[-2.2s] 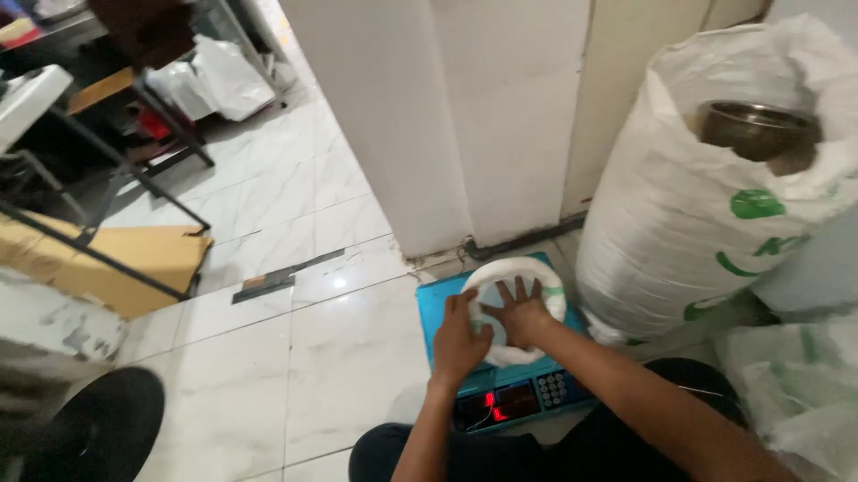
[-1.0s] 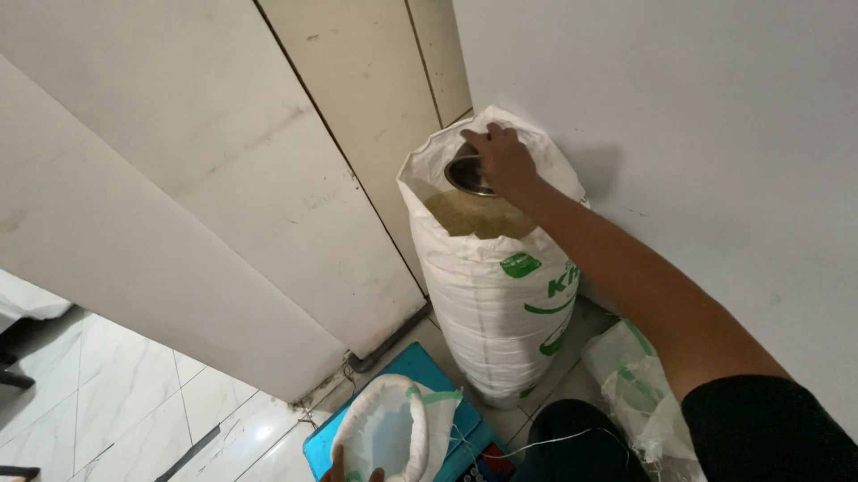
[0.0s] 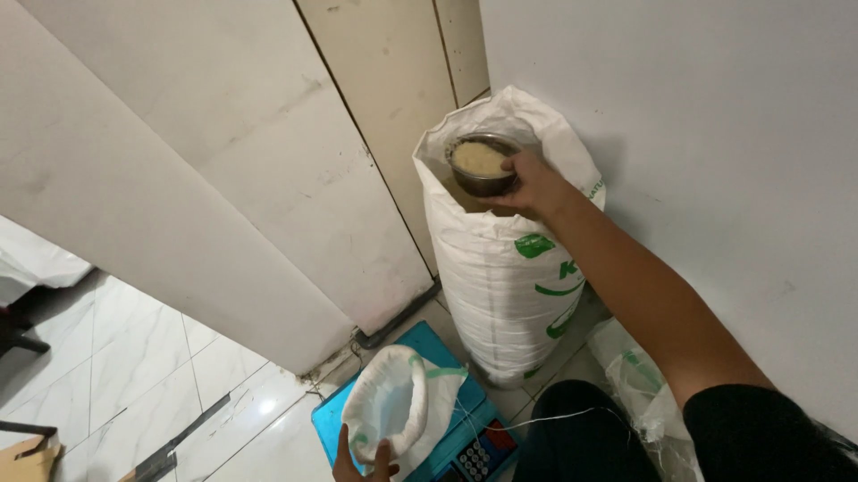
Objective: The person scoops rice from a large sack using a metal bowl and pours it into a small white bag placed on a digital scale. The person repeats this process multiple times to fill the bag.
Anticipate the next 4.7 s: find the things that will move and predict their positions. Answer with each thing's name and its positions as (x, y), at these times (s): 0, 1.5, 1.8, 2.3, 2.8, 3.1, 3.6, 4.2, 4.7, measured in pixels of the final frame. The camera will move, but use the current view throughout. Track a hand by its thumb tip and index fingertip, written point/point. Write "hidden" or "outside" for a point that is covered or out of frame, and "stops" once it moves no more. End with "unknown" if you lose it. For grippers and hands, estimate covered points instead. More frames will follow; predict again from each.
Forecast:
metal bowl: (484, 163) (387, 371) (390, 369) (412, 337) (406, 344) (406, 347) (406, 349) (405, 354) (398, 364)
small white bag with green stripe: (395, 408) (392, 445) (403, 434) (406, 423) stops
left hand: (385, 434)/(341, 429) (362, 443)/(313, 460) (371, 440)/(347, 443) (366, 424)/(356, 420) stops
right hand: (501, 172)/(502, 161) (411, 361)/(397, 361) (416, 362)/(399, 361) (434, 357)/(421, 324) (422, 370)/(413, 320) (421, 375)/(412, 319) (420, 381)/(412, 319) (420, 386)/(415, 320) (418, 402)/(405, 328)

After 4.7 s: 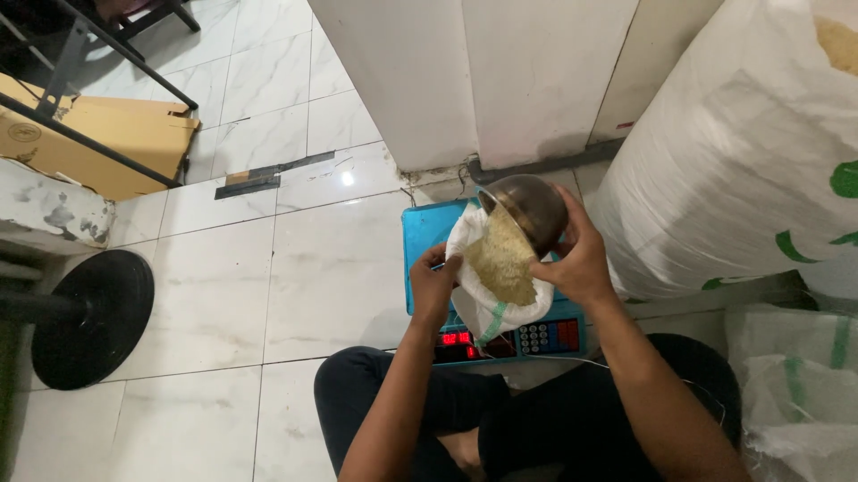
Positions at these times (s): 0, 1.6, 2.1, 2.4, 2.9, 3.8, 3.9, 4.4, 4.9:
metal bowl: (524, 217) (755, 297) outside outside (834, 42) outside outside (558, 122) (540, 190)
small white bag with green stripe: (497, 273) (495, 245) (537, 253) (537, 253) (537, 253) (537, 253) (537, 253) (492, 251) (493, 243)
left hand: (461, 252)/(455, 243) (493, 186)/(499, 173) (795, 175)/outside (775, 162)/(802, 177) (743, 192)/(817, 157) (640, 245)/(658, 206) (564, 248)/(565, 212) (457, 289)/(457, 265) (474, 269)/(455, 233)
right hand: (530, 266)/(562, 185) (751, 343)/(789, 349) outside outside (851, 30)/outside outside outside (606, 152)/(574, 106) (557, 224)/(582, 155)

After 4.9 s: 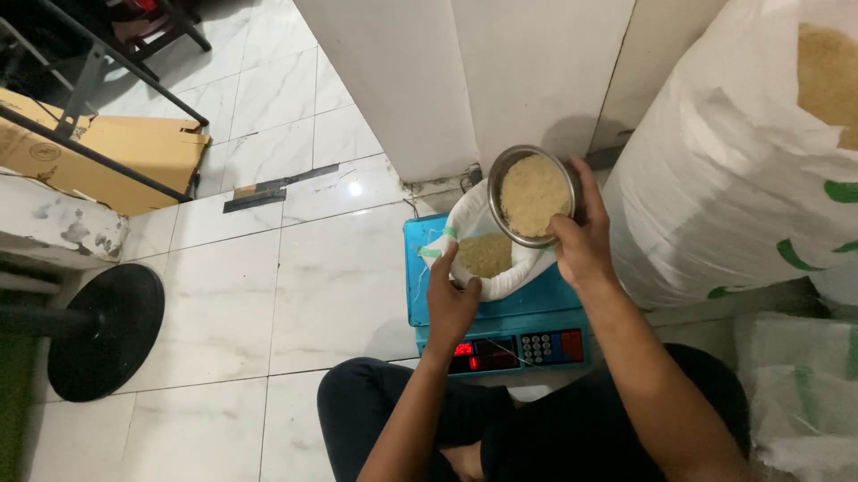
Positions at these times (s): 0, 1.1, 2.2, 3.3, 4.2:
metal bowl: (534, 195) (514, 202) (507, 204) (556, 177) (549, 190)
small white bag with green stripe: (488, 249) (484, 254) (485, 254) (489, 248) (470, 245)
left hand: (471, 275)/(452, 240) (485, 287)/(451, 246) (486, 287)/(453, 247) (475, 280)/(441, 239) (409, 231)/(423, 244)
right hand: (551, 229)/(575, 160) (531, 236)/(545, 166) (521, 239)/(530, 172) (545, 213)/(583, 156) (570, 225)/(550, 197)

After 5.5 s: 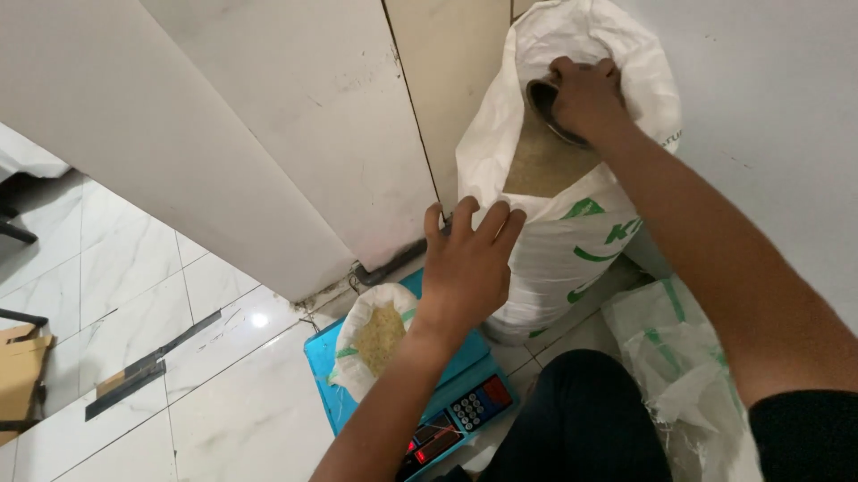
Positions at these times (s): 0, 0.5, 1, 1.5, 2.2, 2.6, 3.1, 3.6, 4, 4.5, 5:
metal bowl: (552, 110) (540, 107) (565, 87) (427, 88) (391, 286) (379, 297) (378, 299) (375, 298) (371, 298) stops
small white bag with green stripe: (374, 340) (374, 340) (374, 340) (374, 340) (374, 340) (374, 340) (374, 340) (380, 359) stops
left hand: (492, 255)/(515, 214) (503, 276)/(518, 219) (383, 390)/(368, 365) (357, 425)/(357, 410) (368, 434)/(366, 425) (363, 448)/(369, 447) (356, 420)/(361, 418) (331, 375)/(334, 374) (342, 371)/(343, 371) (351, 369)/(342, 371) (350, 370)/(340, 371)
right hand: (563, 99)/(553, 73) (551, 125)/(552, 108) (566, 129)/(561, 85) (437, 111)/(435, 75) (418, 302)/(405, 248) (414, 309)/(391, 260) (415, 310)/(390, 260) (412, 310)/(384, 261) (408, 310)/(381, 264) stops

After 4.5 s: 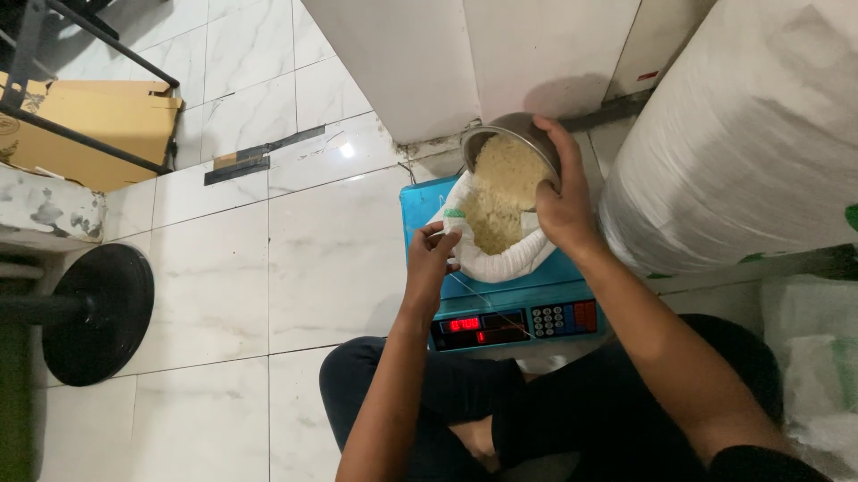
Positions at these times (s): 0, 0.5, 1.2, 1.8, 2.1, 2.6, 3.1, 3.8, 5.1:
metal bowl: (513, 161) (513, 160) (515, 155) (501, 160) (506, 157) (563, 133) (536, 167) (733, 143) outside
left hand: (460, 228)/(445, 225) (459, 227)/(443, 224) (459, 228)/(445, 225) (459, 229)/(445, 227) (459, 228)/(444, 226) (460, 206)/(433, 199) (433, 199)/(440, 212) (535, 175)/(502, 140) (724, 330)/(797, 283)
right hand: (550, 184)/(539, 117) (554, 186)/(546, 117) (553, 183)/(541, 118) (534, 181)/(516, 133) (530, 177)/(505, 141) (584, 165)/(616, 102) (554, 192)/(557, 173) (791, 161)/outside outside

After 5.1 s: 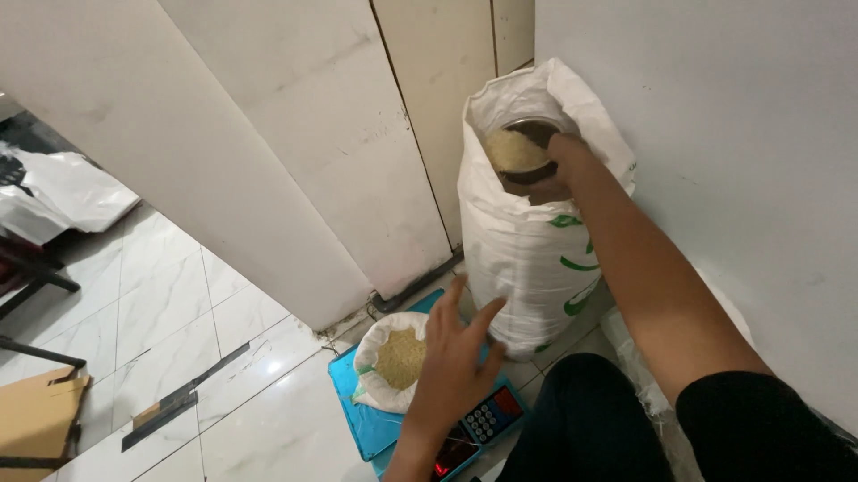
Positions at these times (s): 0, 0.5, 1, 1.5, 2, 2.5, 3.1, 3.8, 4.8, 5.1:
metal bowl: (528, 150) (545, 122) (470, 140) (358, 318) (381, 285) (414, 278) (411, 291) (413, 299) stops
right hand: (563, 140)/(557, 134) (569, 140)/(567, 112) (505, 133)/(461, 122) (399, 308)/(382, 304) (397, 322)/(378, 287) (429, 317)/(413, 272) (427, 339)/(426, 270) (424, 341)/(433, 266) stops

